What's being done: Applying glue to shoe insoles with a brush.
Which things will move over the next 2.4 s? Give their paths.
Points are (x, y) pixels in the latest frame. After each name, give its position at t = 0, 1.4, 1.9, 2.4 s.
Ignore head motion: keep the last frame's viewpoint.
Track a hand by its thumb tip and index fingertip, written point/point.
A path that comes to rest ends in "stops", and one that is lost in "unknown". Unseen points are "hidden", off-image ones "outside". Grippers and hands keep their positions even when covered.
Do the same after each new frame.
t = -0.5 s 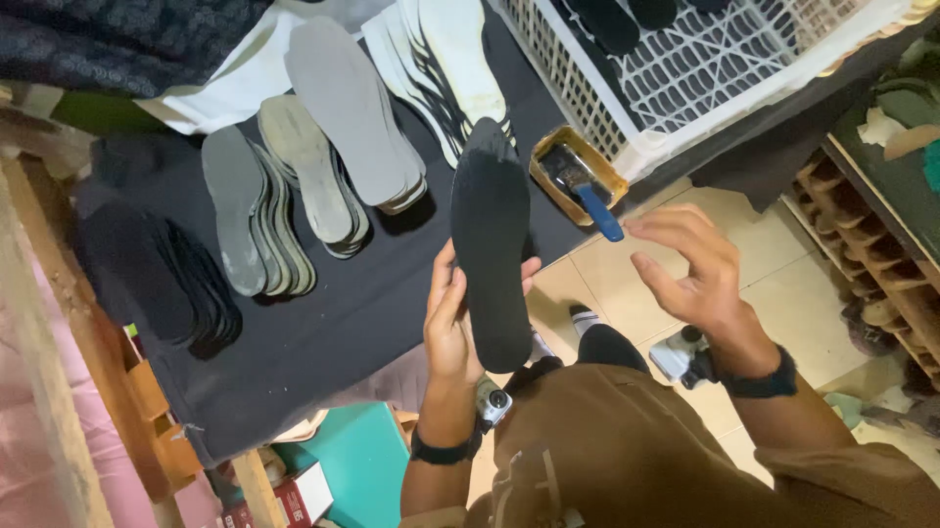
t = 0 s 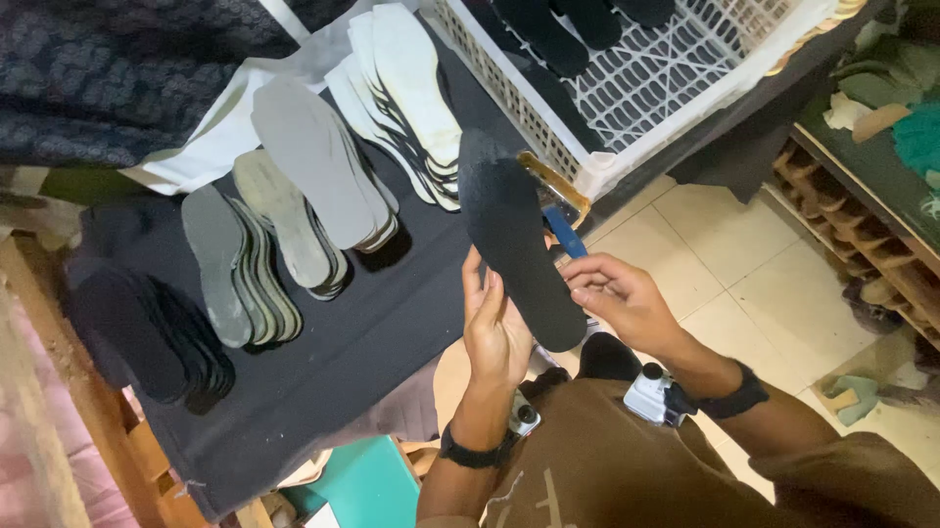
black shoe insole: (517, 239) outside (558, 39) (565, 64)
left hand: (496, 273)/(489, 236) (480, 247)/(483, 231) (491, 247)/(492, 233) (486, 251)/(489, 237)
right hand: (576, 294)/(563, 275) outside (579, 39)/(575, 38) (594, 49)/(600, 54)

